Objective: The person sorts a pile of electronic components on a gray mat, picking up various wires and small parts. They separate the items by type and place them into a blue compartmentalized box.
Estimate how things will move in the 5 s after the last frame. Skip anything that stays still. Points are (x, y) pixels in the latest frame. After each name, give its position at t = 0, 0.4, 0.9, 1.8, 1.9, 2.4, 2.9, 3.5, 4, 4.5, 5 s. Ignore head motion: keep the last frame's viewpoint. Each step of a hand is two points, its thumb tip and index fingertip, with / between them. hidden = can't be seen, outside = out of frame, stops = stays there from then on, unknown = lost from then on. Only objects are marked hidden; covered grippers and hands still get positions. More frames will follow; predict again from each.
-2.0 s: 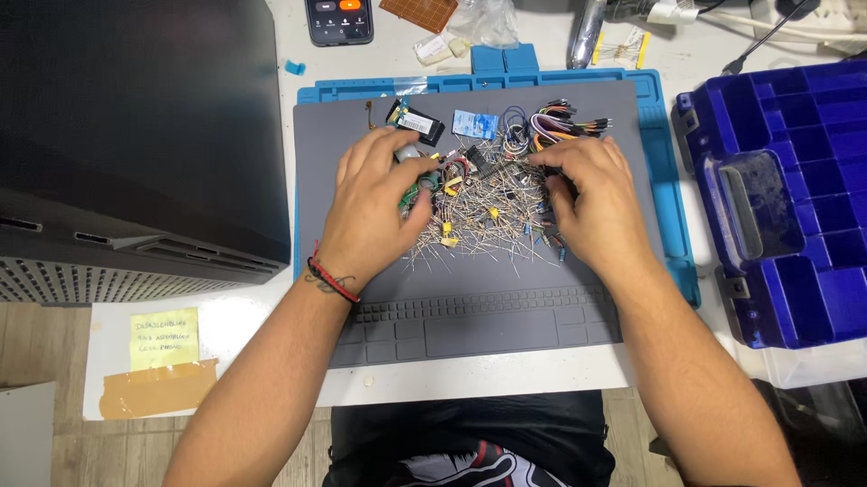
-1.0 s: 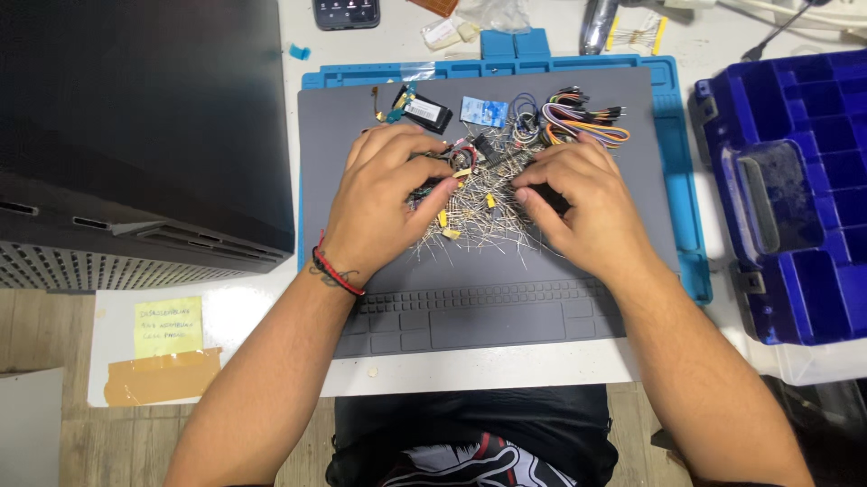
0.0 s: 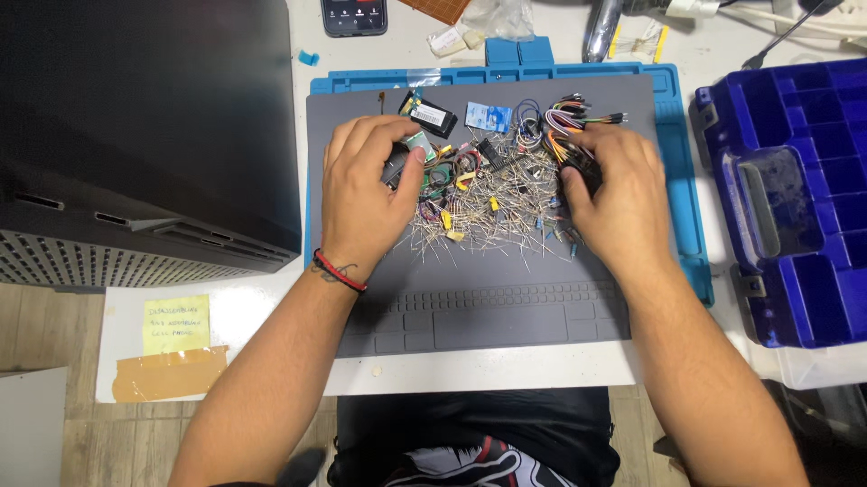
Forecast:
left hand: (418, 148)/(418, 131) (411, 145)/(418, 131) (415, 148)/(420, 133) (418, 149)/(418, 133) (417, 150)/(419, 133) (419, 150)/(422, 137) (372, 170)/(382, 210) (373, 136)/(397, 116) (280, 124)/(324, 32) (248, 113)/(354, 39) (547, 177)/(536, 73)
right hand: (566, 173)/(569, 142) (560, 175)/(569, 138) (558, 176)/(568, 141) (556, 179)/(567, 141) (554, 177)/(566, 141) (555, 179)/(565, 145) (661, 176)/(621, 201) (605, 140)/(597, 131) (758, 118)/(691, 46) outside/(749, 47) (569, 151)/(558, 60)

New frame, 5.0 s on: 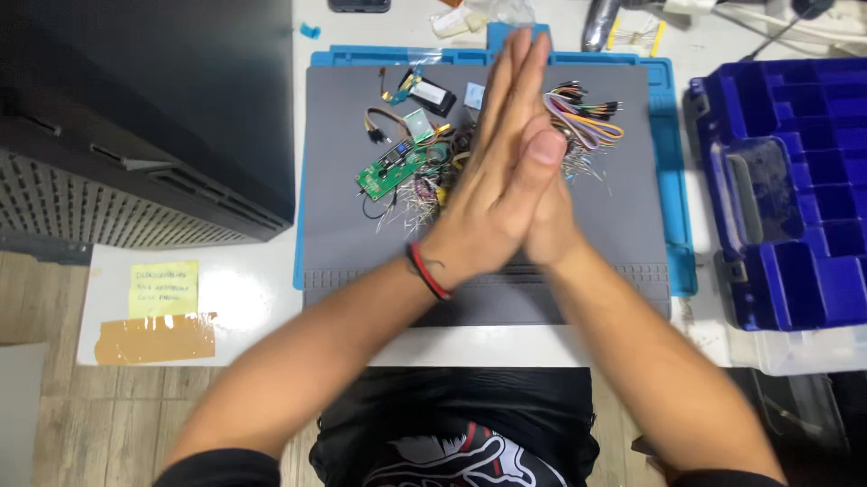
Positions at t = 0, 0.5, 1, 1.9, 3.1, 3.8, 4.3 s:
green LCD display module: (390, 172) (390, 172) (388, 126) (481, 126) (490, 141) (506, 165) (524, 149)
left hand: (544, 139)/(537, 41) (408, 152)/(373, 132) (389, 159)/(377, 136) (474, 176)/(476, 112) (474, 184)/(495, 127) (464, 184)/(470, 165) (484, 172)/(491, 158)
right hand: (566, 119)/(559, 34) (494, 170)/(492, 126) (492, 175)/(495, 170) (499, 163)/(502, 137) (488, 178)/(493, 154) (509, 168)/(511, 147) (511, 161)/(511, 152)

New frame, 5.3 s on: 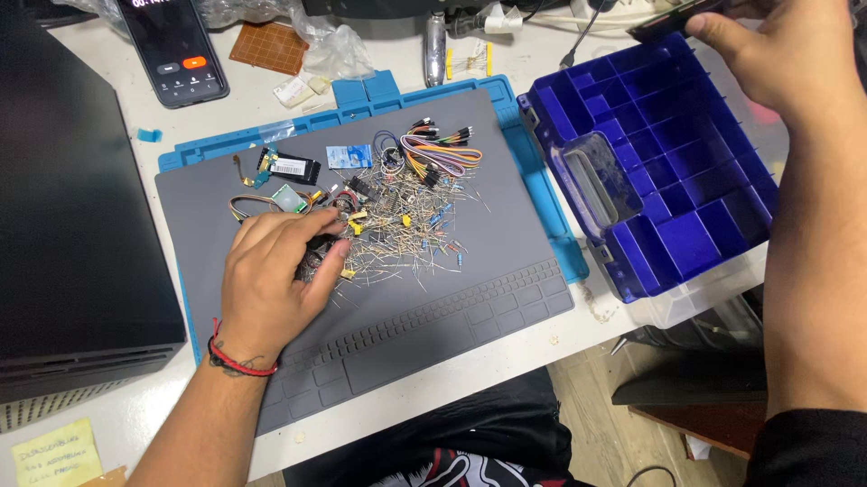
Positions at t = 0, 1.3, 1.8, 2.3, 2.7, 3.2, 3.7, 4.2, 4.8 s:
green LCD display module: (673, 20) (621, 65) stops
small green sensor board with white dome: (289, 199) (289, 199) (289, 199) (269, 194) (333, 230) (382, 229) (652, 73) (601, 76) (588, 79)
left hand: (344, 241)/(335, 219) (237, 211)/(239, 185) (272, 217)/(285, 187) (279, 204)/(256, 182) (336, 242)/(310, 199) (355, 260)/(327, 207) (345, 249)/(321, 213) (333, 240)/(307, 206) (256, 209)/(239, 184)
right hand: (690, 23)/(714, 1) (413, 290)/(408, 250) (373, 223)/(363, 211) (377, 219)/(363, 206) (359, 240)/(352, 201) (384, 237)/(373, 210) (653, 89)/(633, 66) (593, 88)/(597, 65) (479, 238)/(475, 204)

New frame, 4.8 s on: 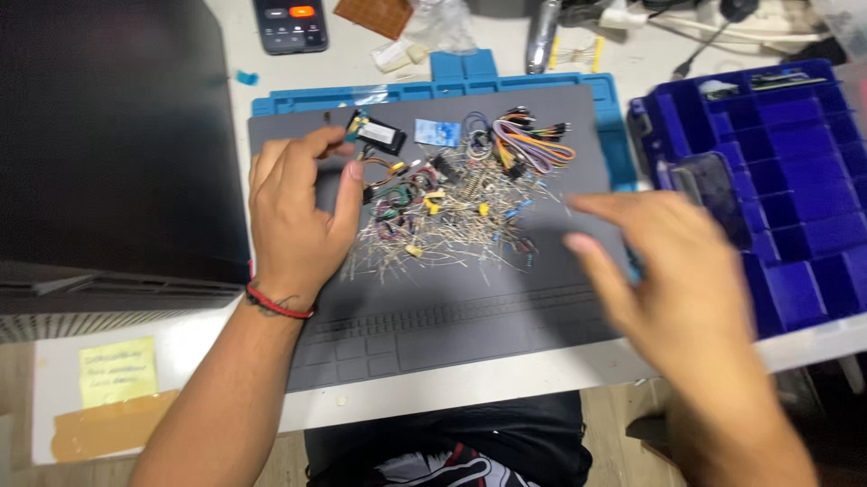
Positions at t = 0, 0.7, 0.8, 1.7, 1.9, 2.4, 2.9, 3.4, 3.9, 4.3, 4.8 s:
orange, yellow and purple jumper wire ribbon: (535, 145) (535, 145) (535, 145) (535, 145) (535, 145) (535, 145) (535, 145) (517, 137) (528, 131) (465, 168) (413, 203)
red, white and green jumper wire ribbon: (513, 124) (513, 124) (513, 124) (513, 124) (513, 124) (513, 124) (513, 124) (513, 121) (521, 117) (457, 147) (426, 186)
thin multicolored jumper wire strip: (374, 161) (374, 161) (374, 161) (414, 209) (431, 212) (437, 217) (432, 226) (369, 159) hidden hidden hidden
left hand: (353, 164)/(342, 136) (354, 173)/(344, 151) (366, 182)/(350, 156) (417, 214)/(393, 205) (439, 226)/(420, 209) (432, 222)/(441, 194) (437, 229)/(444, 208) (365, 181)/(364, 159) (366, 179)/(362, 154) (439, 221)/(417, 153) (409, 205)/(426, 189)
right hand: (577, 238)/(582, 202) (473, 210)/(471, 205) (479, 206)/(475, 201) (424, 240)/(428, 179) (433, 222)/(435, 192) (439, 220)/(439, 197) (444, 222)/(442, 208) (534, 164)/(537, 124) (534, 152)/(544, 109) (475, 182)/(484, 146) (423, 231)/(441, 170)

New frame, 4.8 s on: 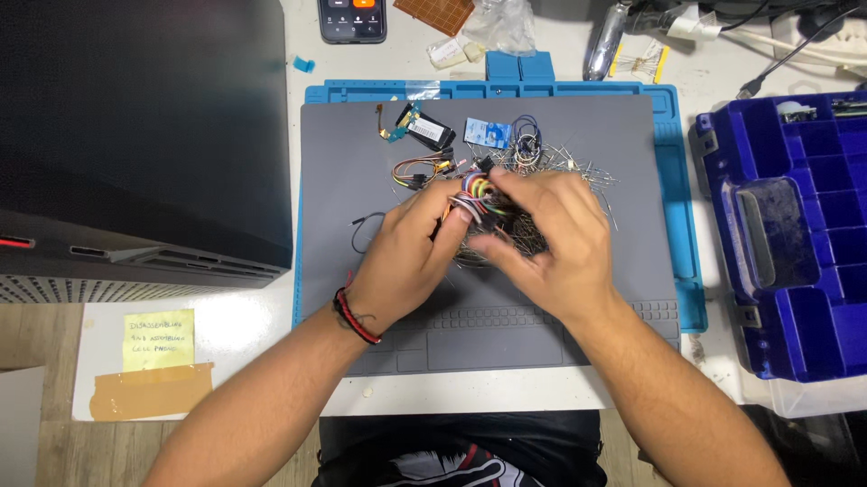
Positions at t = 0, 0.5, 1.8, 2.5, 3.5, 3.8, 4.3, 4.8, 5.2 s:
orange, yellow and purple jumper wire ribbon: (463, 206) (449, 211) (453, 225) (453, 211) (427, 179) (459, 157) (495, 199) (462, 175) (451, 189)
red, white and green jumper wire ribbon: (478, 189) (495, 207) (495, 213) (553, 199) (613, 170) (556, 198) (560, 186) (557, 188) (518, 224)
left hand: (458, 207)/(477, 192) (459, 207)/(465, 193) (481, 213)/(487, 198) (466, 202)/(459, 184) (392, 155)/(412, 140) (442, 182)/(418, 190) (482, 217)/(492, 197) (451, 190)/(456, 159) (456, 197)/(433, 174)
right hand: (472, 234)/(498, 174) (496, 220)/(513, 164) (503, 210)/(507, 180) (560, 189)/(577, 160) (628, 172)/(639, 148) (571, 192)/(575, 166) (557, 188)/(565, 154) (563, 199)/(587, 159) (514, 211)/(512, 207)

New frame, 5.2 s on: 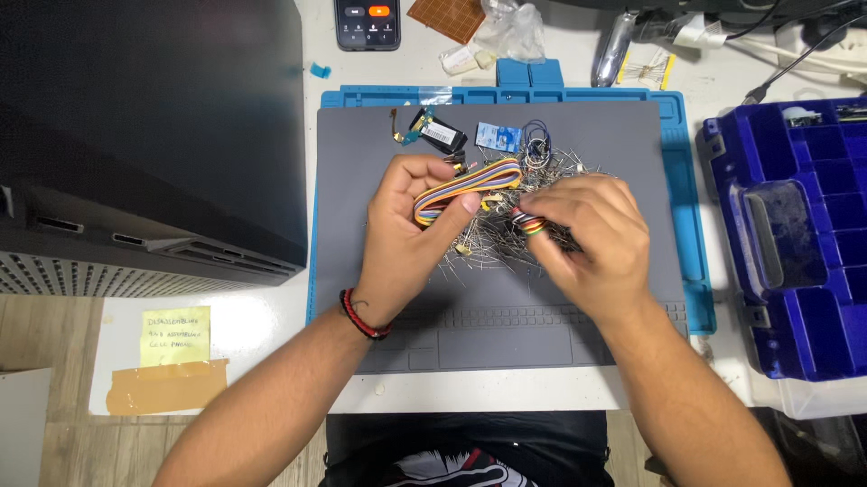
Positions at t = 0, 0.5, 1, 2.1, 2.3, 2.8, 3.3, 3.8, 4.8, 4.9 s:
orange, yellow and purple jumper wire ribbon: (465, 188) (405, 158) (460, 219) (407, 176) (465, 217) (465, 240) (478, 255) (483, 268) (455, 247) (453, 246)
red, white and green jumper wire ribbon: (530, 222) (598, 182) (521, 229) (628, 174) (588, 213) (535, 229) (522, 260) (520, 278) (480, 241) (478, 241)
left hand: (470, 196)/(447, 173) (416, 150)/(414, 130) (496, 216)/(495, 202) (444, 170)/(428, 146) (507, 221)/(486, 217) (514, 257)/(509, 229) (529, 275)/(528, 273) (536, 295)/(520, 304) (502, 254)/(508, 262) (501, 252)/(507, 260)
right hand: (525, 210)/(525, 205) (621, 165)/(626, 136) (527, 215)/(534, 192) (640, 163)/(654, 132) (607, 192)/(583, 192) (545, 232)/(527, 208) (544, 281)/(531, 239) (542, 311)/(542, 264) outside outside

